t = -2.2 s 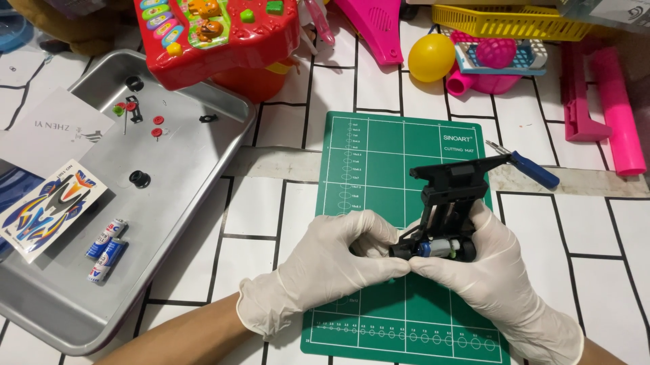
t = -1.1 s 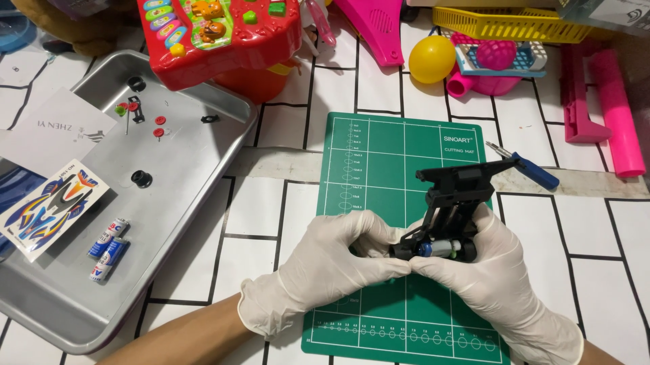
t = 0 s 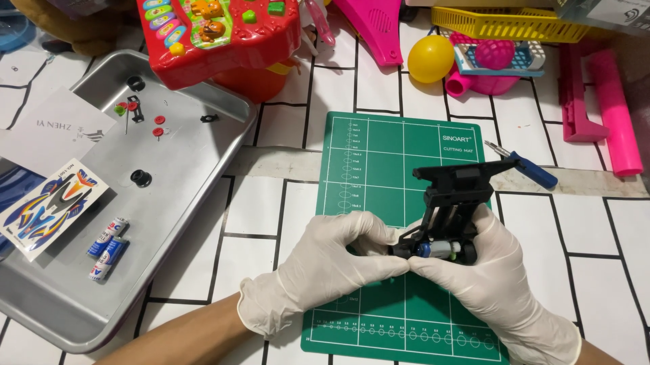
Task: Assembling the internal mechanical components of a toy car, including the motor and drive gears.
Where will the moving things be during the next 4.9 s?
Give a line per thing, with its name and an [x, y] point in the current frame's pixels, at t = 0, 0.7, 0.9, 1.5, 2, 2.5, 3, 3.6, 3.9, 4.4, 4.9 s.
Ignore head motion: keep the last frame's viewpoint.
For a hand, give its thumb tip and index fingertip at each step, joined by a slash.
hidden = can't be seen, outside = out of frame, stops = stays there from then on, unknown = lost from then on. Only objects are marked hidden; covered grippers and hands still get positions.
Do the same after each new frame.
black toy car chassis with motor: [450, 213] [455, 203] [454, 204] [452, 206] [451, 208] [439, 226] [431, 240] [425, 241] [432, 234] stops
left hand: [406, 269]/[389, 250] [399, 258]/[400, 228] [402, 257]/[399, 231] [405, 264]/[396, 240] [402, 260]/[398, 237] [403, 287]/[391, 260] [401, 292]/[386, 268] stops
right hand: [411, 261]/[431, 212] [415, 253]/[433, 197] [416, 252]/[433, 195] [413, 255]/[429, 202] [414, 259]/[427, 215] [410, 280]/[412, 239] [410, 287]/[409, 242] [405, 287]/[402, 234] [409, 287]/[408, 234] [407, 290]/[406, 236] [407, 287]/[408, 230]

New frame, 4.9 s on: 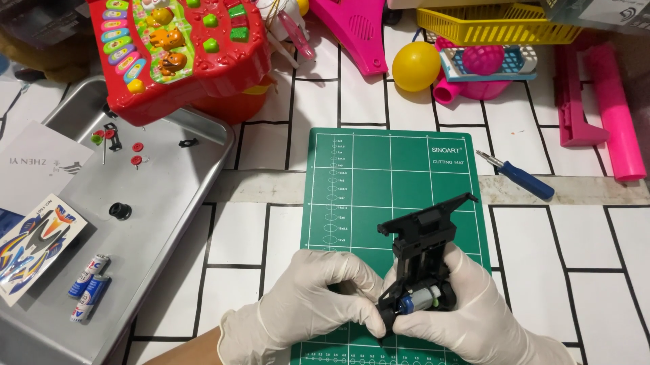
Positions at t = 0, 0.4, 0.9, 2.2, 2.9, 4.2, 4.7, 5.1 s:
black toy car chassis with motor: [420, 263] [423, 260] [422, 256] [436, 233] [439, 237] [436, 241] [439, 243] [435, 260]
left hand: [387, 333]/[372, 300] [387, 324]/[371, 294] [388, 322]/[376, 294] [388, 295]/[386, 253] [390, 296]/[389, 247] [393, 313]/[386, 270] [388, 305]/[385, 283] [382, 305]/[382, 293]
right hand: [394, 321]/[395, 256] [394, 315]/[396, 250] [395, 313]/[399, 248] [400, 277]/[417, 226] [400, 276]/[422, 227] [402, 291]/[419, 225] [404, 293]/[418, 232] [400, 306]/[411, 246]

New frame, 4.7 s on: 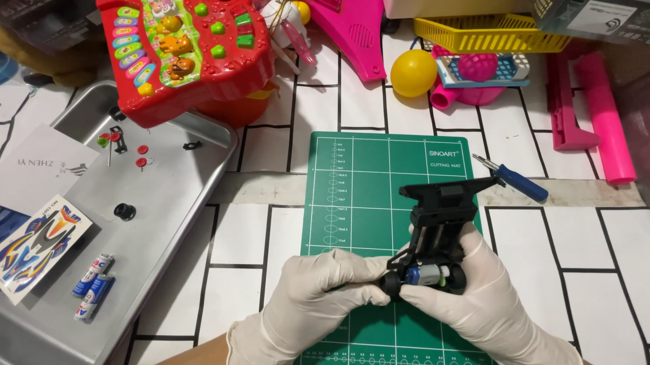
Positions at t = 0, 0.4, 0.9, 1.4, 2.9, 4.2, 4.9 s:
black toy car chassis with motor: [435, 239] [435, 266] [431, 252] [417, 208] [384, 200] [378, 207] [378, 207]
thin metal axle: [110, 154] [110, 154] [110, 154] [110, 154] [110, 154] hidden [404, 271]
left hand: [386, 300]/[383, 278] [380, 302]/[380, 289] [388, 295]/[376, 277] [385, 280]/[383, 242] [360, 256]/[356, 231] [76, 177]/[75, 187] [414, 302]/[409, 306]
right hand: [402, 290]/[415, 230] [398, 303]/[408, 245] [401, 292]/[415, 231] [420, 259]/[408, 197] [394, 250]/[393, 191] [437, 244]/[426, 206] [426, 287]/[415, 278]

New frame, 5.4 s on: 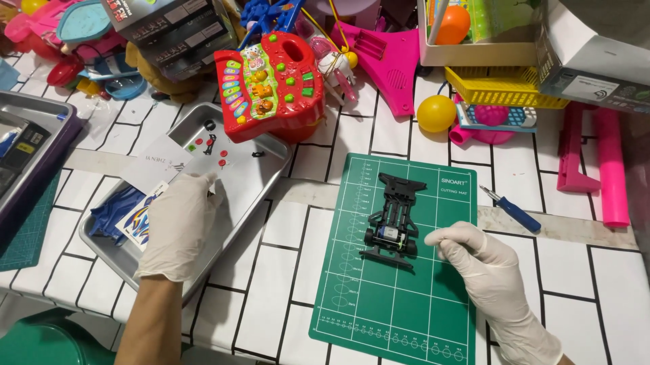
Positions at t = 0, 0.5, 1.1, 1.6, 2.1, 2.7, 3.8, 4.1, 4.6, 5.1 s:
black toy wheel: [235, 196] [275, 195] [396, 235] [399, 241] stops
thin metal axle: [439, 246] [433, 249] [408, 241] hidden hidden hidden hidden hidden hidden hidden
left hand: [215, 191]/[215, 188] [276, 205]/[286, 185] [394, 245]/[405, 222] [400, 252]/[408, 229] [400, 253]/[408, 230] [399, 253]/[409, 230] [400, 257]/[409, 235] [400, 259]/[411, 241] [401, 261]/[410, 239] [399, 256]/[408, 232]
right hand: [442, 245]/[429, 241] [434, 246]/[423, 232] [421, 253]/[417, 245] [414, 256]/[411, 245] [417, 258]/[414, 248] [415, 258]/[412, 250] [415, 256]/[406, 262] [415, 257]/[406, 267] [412, 259]/[409, 250] [416, 257]/[411, 255]

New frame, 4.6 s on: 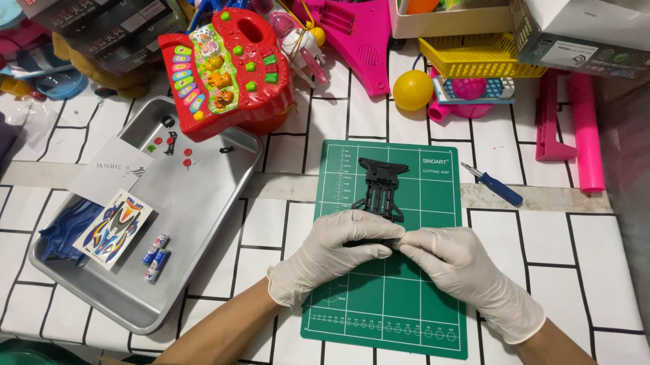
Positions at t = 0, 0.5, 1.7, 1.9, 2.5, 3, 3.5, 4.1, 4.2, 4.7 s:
right hand: [402, 250]/[398, 241] [406, 247]/[400, 245] [403, 252]/[394, 252] [403, 251]/[399, 245] [403, 252]/[397, 244] [401, 251]/[397, 246] [411, 246]/[402, 242] [403, 253]/[393, 255] [401, 253]/[391, 264] [403, 249]/[398, 243]

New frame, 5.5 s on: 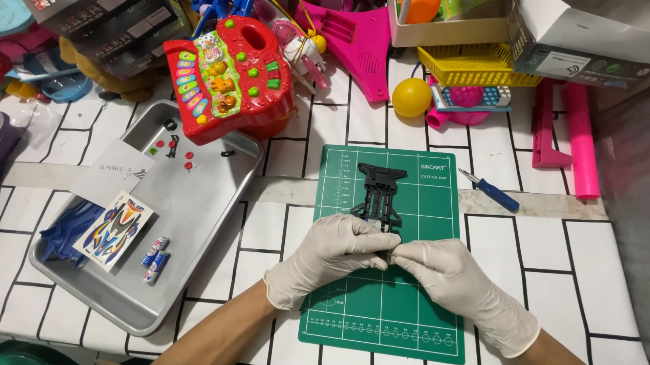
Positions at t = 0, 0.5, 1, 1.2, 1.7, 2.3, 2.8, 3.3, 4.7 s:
black toy wheel: [384, 254] [383, 259] [380, 261] [382, 259] [384, 258] [386, 257] [396, 258] [394, 266] [392, 255]
black toy wheel: [171, 125] [171, 125] [171, 125] [171, 125] [171, 125] [171, 125] [171, 125] hidden [206, 200]
left hand: [389, 264]/[397, 240] [392, 262]/[397, 241] [385, 284]/[389, 248] [387, 283]/[392, 242] [396, 260]/[403, 243] [395, 276]/[400, 235] [368, 290]/[363, 265] [187, 149]/[177, 126] [215, 211]/[190, 199]
right hand: [398, 262]/[392, 257] [396, 262]/[388, 268] [413, 262]/[398, 258] [404, 263]/[395, 258] [396, 266]/[385, 271] [396, 263]/[387, 243] [401, 267]/[391, 256] [395, 277]/[389, 261] [393, 265]/[390, 248]

